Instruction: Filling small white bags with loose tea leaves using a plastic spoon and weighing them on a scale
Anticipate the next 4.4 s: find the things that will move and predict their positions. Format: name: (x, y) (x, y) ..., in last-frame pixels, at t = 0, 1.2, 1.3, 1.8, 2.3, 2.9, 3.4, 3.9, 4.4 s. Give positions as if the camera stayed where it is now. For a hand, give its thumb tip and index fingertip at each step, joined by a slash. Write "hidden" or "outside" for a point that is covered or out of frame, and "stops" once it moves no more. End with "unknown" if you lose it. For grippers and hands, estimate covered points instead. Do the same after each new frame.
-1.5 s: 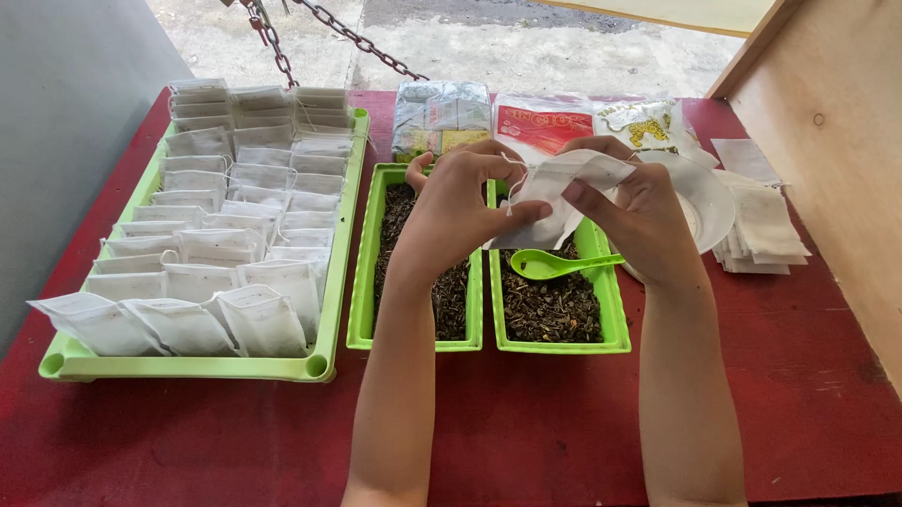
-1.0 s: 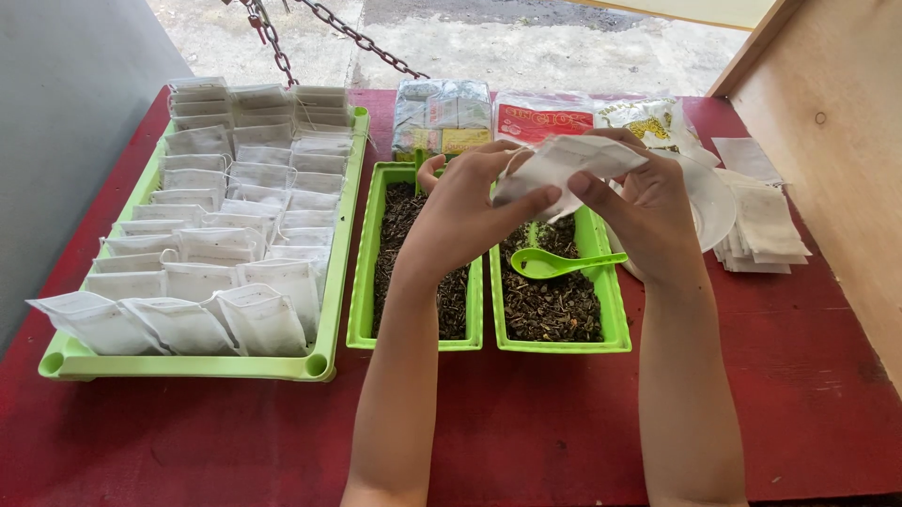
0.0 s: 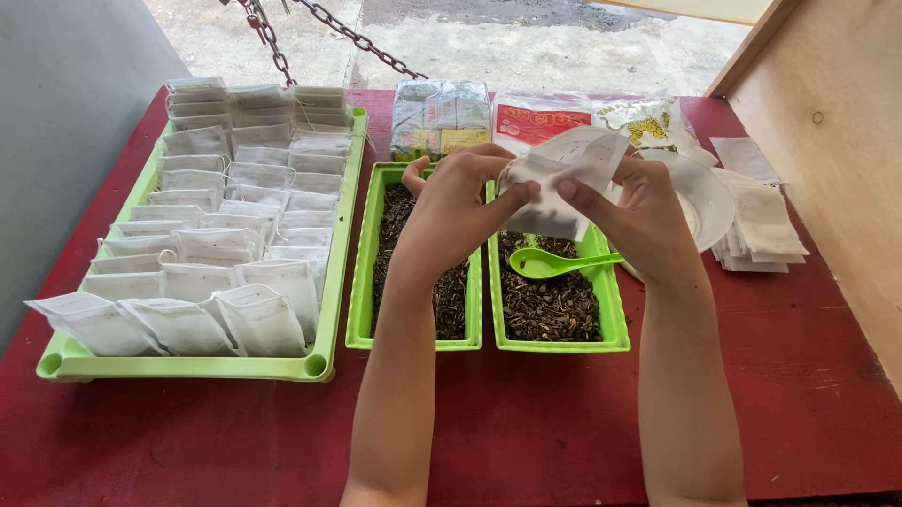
white drawstring tea bag: (560, 183) (558, 205) (549, 205) (550, 211) (542, 200) (535, 229) (556, 200) (539, 212) (502, 190)
left hand: (539, 183)/(533, 195) (549, 188)/(532, 157) (554, 184)/(548, 165) (543, 181)/(561, 174) (525, 167)/(529, 173) (543, 183)/(536, 183) (556, 272)/(548, 208) (547, 268)/(543, 213) (479, 203)/(475, 191)
right hand: (552, 193)/(555, 192) (550, 184)/(569, 172) (548, 186)/(563, 172) (549, 187)/(567, 173) (565, 181)/(575, 164) (559, 188)/(571, 176) (584, 189)/(596, 175) (577, 200)/(586, 185) (590, 258)/(595, 239)

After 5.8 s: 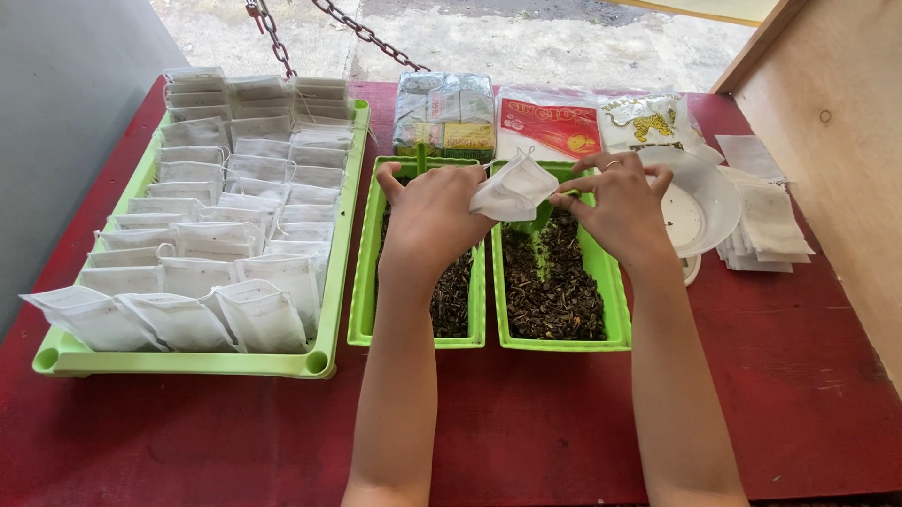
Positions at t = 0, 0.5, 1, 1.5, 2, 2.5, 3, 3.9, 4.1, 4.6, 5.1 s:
white drawstring tea bag: (512, 192) (513, 209) (512, 213) (514, 216) (509, 214) (499, 212) (518, 218) (519, 218) (505, 208) (497, 199) (503, 195)
green plastic spoon: (538, 217) (561, 242) (562, 227) (539, 258) (577, 225) (608, 187) (598, 187) (599, 189) (613, 180) (563, 230) (553, 251)
left hand: (483, 209)/(484, 198) (477, 225)/(481, 229) (474, 226)/(482, 226) (478, 228)/(483, 227) (477, 231)/(477, 232) (485, 250)/(461, 244) (516, 250)/(481, 253) (518, 251)/(481, 247) (500, 237)/(469, 246) (492, 233)/(463, 229) (501, 227)/(470, 221)
right hand: (559, 199)/(563, 198) (567, 211)/(574, 218) (567, 205)/(576, 204) (549, 238)/(546, 240) (587, 194)/(594, 205) (661, 142)/(663, 153) (636, 150)/(636, 166) (642, 145)/(646, 168) (681, 130)/(672, 159) (583, 197)/(590, 201) (552, 223)/(553, 219)

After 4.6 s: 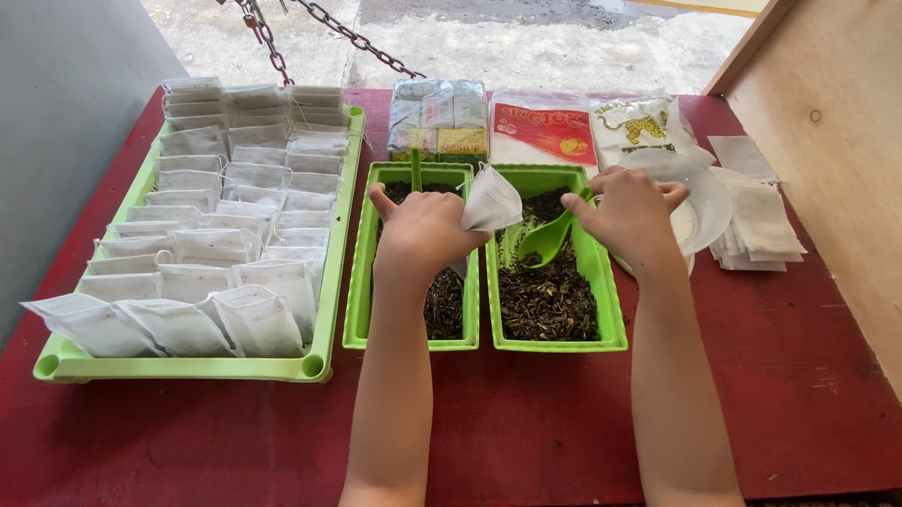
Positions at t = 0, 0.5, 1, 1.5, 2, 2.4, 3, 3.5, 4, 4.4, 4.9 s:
white drawstring tea bag: (489, 203) (496, 198) (537, 189) (555, 171) (560, 159) (554, 132) (560, 133) (549, 143) (552, 148) (558, 145) (573, 164)
green plastic spoon: (554, 232) (540, 253) stops
left hand: (485, 236)/(456, 232) (493, 230)/(464, 224) (518, 203)/(503, 181) (515, 161)/(517, 152) (528, 219)/(514, 191) (529, 202)/(518, 181) (525, 204)/(513, 192) (542, 204)/(534, 187) (531, 197)/(538, 184) (521, 192)/(526, 187) (525, 202)/(532, 193)
right hand: (575, 199)/(583, 203) (543, 225)/(545, 221) (562, 173)/(569, 169) (544, 201)/(550, 171) (547, 191)/(551, 199) (543, 198)/(546, 181) (550, 197)/(555, 176) (541, 202)/(545, 184) (537, 205)/(540, 176) (555, 179)/(559, 161) (561, 163)/(554, 147)

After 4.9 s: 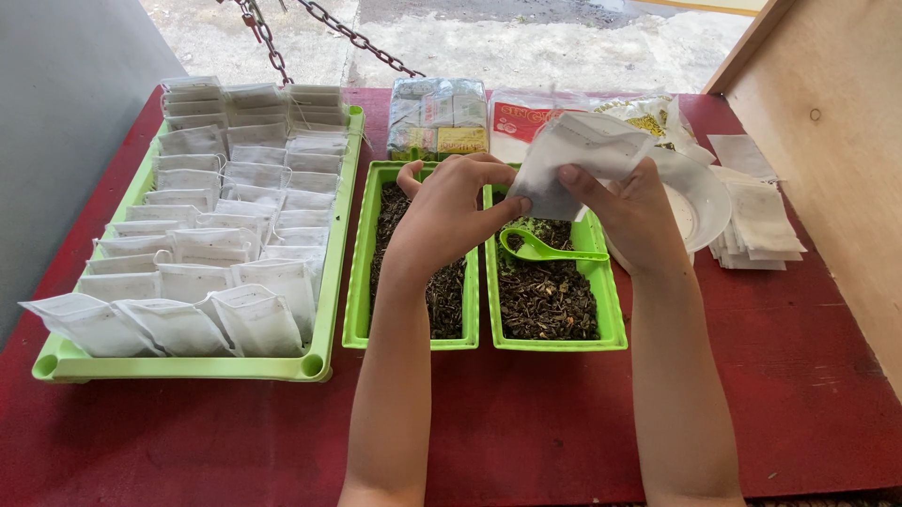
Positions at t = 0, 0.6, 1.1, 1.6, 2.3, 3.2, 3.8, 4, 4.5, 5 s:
white drawstring tea bag: (572, 162) (570, 182) (566, 173) (563, 162) (548, 173) (547, 173) (543, 164) (538, 167) (529, 169) (542, 164)
left hand: (525, 200)/(532, 192) (546, 224)/(540, 208) (554, 228)/(533, 206) (540, 173)/(533, 168) (528, 176)/(520, 174) (536, 204)/(517, 200) (517, 178)/(519, 170) (513, 180)/(510, 176) (509, 186)/(499, 180) (515, 175)/(512, 176)
right hand: (560, 162)/(554, 145) (543, 189)/(546, 161) (546, 161)/(553, 173) (541, 187)/(541, 166) (532, 199)/(530, 166) (544, 198)/(541, 191) (542, 173)/(541, 165) (547, 177)/(549, 170) (537, 185)/(541, 173) (554, 171)/(557, 167)

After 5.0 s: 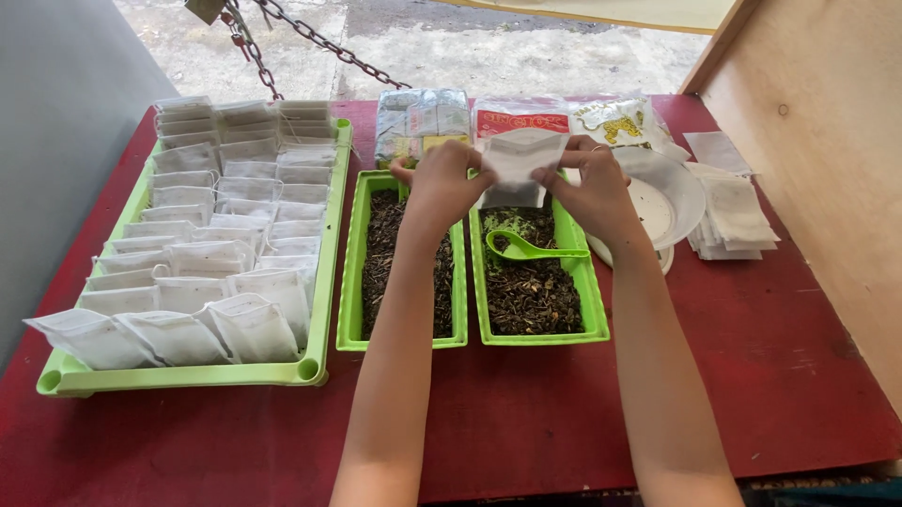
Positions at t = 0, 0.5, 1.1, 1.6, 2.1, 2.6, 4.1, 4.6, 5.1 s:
white drawstring tea bag: (520, 168) (648, 153) (643, 174) (632, 172) (632, 172) (628, 174) (315, 115) (306, 138) (318, 136)
left hand: (494, 179)/(492, 180) (613, 146)/(609, 149) (596, 166)/(607, 164) (567, 162)/(565, 154) (587, 165)/(585, 161) (609, 155)/(606, 149) (277, 99)/(280, 99) (270, 125)/(264, 113) (299, 128)/(301, 129)
right hand: (531, 174)/(534, 170) (673, 163)/(680, 156) (675, 194)/(674, 189) (706, 201)/(704, 196) (673, 200)/(672, 196) (653, 188)/(654, 188) (344, 124)/(347, 124) (340, 148)/(345, 139) (344, 159)/(345, 157)

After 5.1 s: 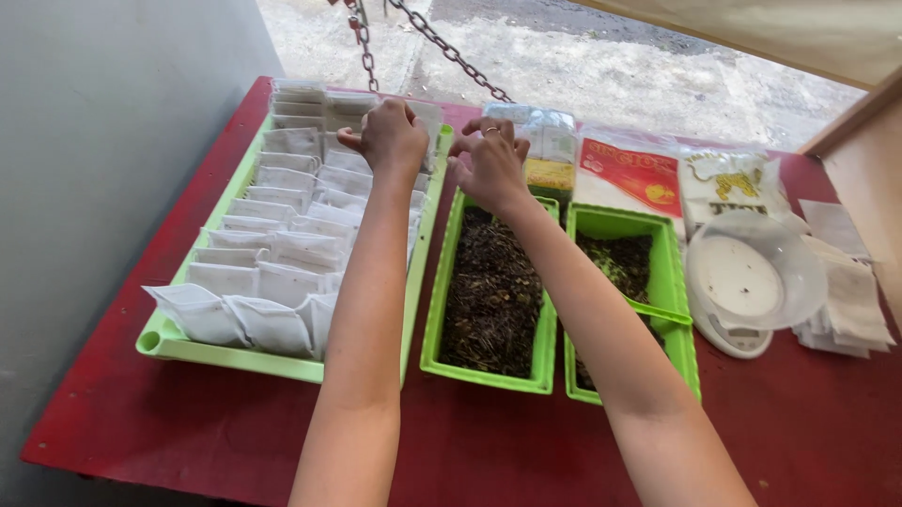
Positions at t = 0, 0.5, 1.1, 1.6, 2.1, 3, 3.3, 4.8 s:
white drawstring tea bag: hidden (868, 301) (868, 301) (868, 290) (847, 236) (661, 249) (652, 259) (681, 292)
left hand: (414, 124)/(415, 125) (635, 149)/(633, 157) (842, 273)/(836, 272) (834, 309)/(821, 305) (816, 202)/(784, 199) (646, 227)/(642, 223) (646, 237)/(639, 239) (660, 253)/(640, 260)
right hand: (452, 163)/(453, 161) (633, 182)/(632, 177) (853, 298)/(857, 293) (831, 305)/(841, 304) (824, 227)/(821, 224) (656, 257)/(669, 192) (652, 263)/(646, 247) (657, 253)/(651, 242)

